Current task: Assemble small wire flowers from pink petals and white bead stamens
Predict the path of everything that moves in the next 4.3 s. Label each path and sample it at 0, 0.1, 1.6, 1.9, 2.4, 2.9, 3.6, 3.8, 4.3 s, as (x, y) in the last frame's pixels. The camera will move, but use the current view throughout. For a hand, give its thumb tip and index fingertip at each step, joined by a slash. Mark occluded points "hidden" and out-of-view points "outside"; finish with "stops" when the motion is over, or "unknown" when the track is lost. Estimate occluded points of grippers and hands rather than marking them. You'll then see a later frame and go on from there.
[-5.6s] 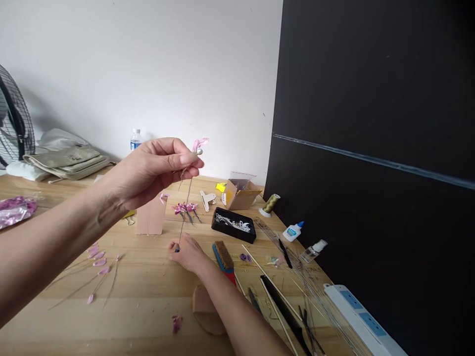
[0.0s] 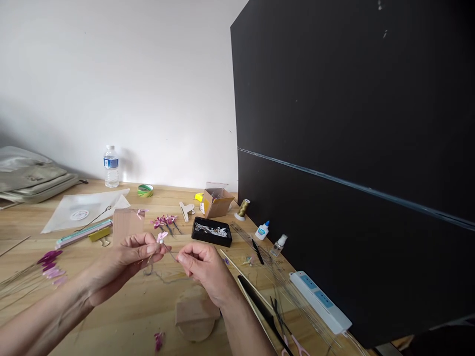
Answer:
pale pink wire flower with white stamens: (161, 238) (158, 236) (186, 267) (180, 251) (183, 258) (176, 248) (175, 282) (171, 243) (170, 253)
left hand: (160, 245)/(155, 248) (156, 243)/(151, 246) (184, 266)/(174, 279) (174, 253)/(169, 266) (173, 259)/(169, 272) (168, 250)/(163, 263) (168, 276)/(159, 284) (166, 253)/(154, 265) (163, 256)/(156, 267)
right hand: (177, 256)/(178, 265) (182, 252)/(184, 263) (184, 246)/(183, 256) (178, 253)/(178, 261) (181, 254)/(184, 265) (178, 259)/(181, 273) (173, 258)/(173, 270) (163, 268)/(162, 279) (165, 266)/(166, 282)

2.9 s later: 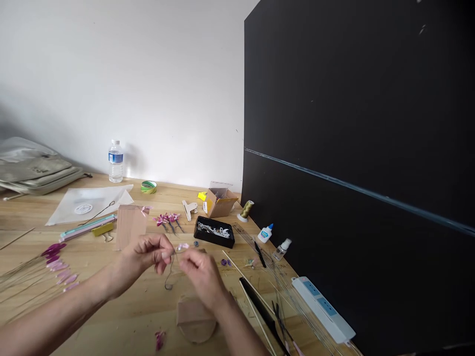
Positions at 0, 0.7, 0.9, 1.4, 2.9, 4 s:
pale pink wire flower with white stamens: (181, 247) (179, 282) (175, 242) (174, 252) stops
left hand: (172, 249)/(168, 262) (172, 275)/(162, 283) (170, 252)/(158, 264) (167, 255)/(160, 265) stops
right hand: (182, 259)/(184, 273) (178, 257)/(177, 269) (167, 267)/(165, 278) (169, 265)/(170, 281) (170, 267)/(174, 282) (169, 271)/(174, 288)

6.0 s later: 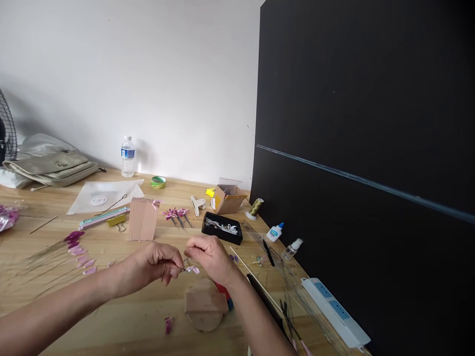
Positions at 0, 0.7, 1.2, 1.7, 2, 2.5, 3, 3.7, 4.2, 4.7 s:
pale pink wire flower with white stamens: (191, 269) (188, 258) (189, 265) (189, 275) (180, 239) (177, 237) (179, 240) (185, 249) stops
left hand: (180, 267)/(177, 277) (179, 260)/(174, 267) (176, 267)/(174, 276) (177, 271)/(173, 282) (173, 244)/(170, 252) (175, 244)/(177, 246) (175, 247)/(178, 251) (181, 252)/(184, 261) stops
right hand: (184, 251)/(190, 263) (182, 255)/(185, 269) (183, 254)/(188, 268) (184, 256)/(189, 270) (179, 254)/(183, 267) (179, 252)/(184, 265) (194, 248)/(192, 243) (186, 244)/(185, 250) (188, 248)/(182, 252) (186, 247)/(182, 244)

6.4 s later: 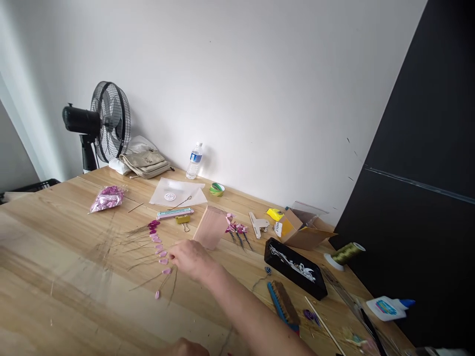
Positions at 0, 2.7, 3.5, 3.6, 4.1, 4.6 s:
pale pink wire flower with white stamens: hidden (214, 324) (255, 228) (257, 228) (261, 233) (255, 230)
magenta petal on a wire: hidden (199, 227) (269, 259) (285, 267) (290, 257) (289, 244)
right hand: (175, 260)/(171, 267) (196, 217)/(198, 218) (289, 265)/(281, 274) (285, 260)/(279, 268) (279, 251)/(275, 259) (275, 252)/(278, 240)

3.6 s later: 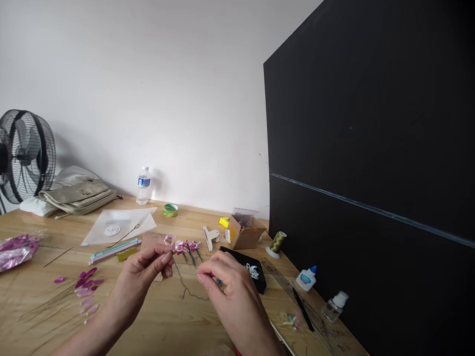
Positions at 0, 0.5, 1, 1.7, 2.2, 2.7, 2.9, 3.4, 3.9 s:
pale pink wire flower with white stamens: (177, 247) (183, 251) (182, 249) (182, 255) (185, 255) (189, 259) (189, 259) (190, 261) (191, 263)
magenta petal on a wire: (202, 279) (210, 267) (207, 254) (206, 252) (234, 271) (227, 277) (225, 276) (217, 275) (215, 269)
left hand: (174, 255)/(175, 261) (179, 258)/(180, 267) (176, 256)/(175, 266) (176, 262)/(179, 268) (181, 263)/(181, 273) (180, 267)/(182, 273) stops
right hand: (203, 271)/(196, 282) (202, 264)/(197, 273) (195, 267)/(198, 254) (189, 258)/(186, 264) (208, 269)/(204, 269) (203, 272)/(199, 275) (203, 271)/(200, 275) (203, 270)/(195, 274) (200, 267)/(194, 274)

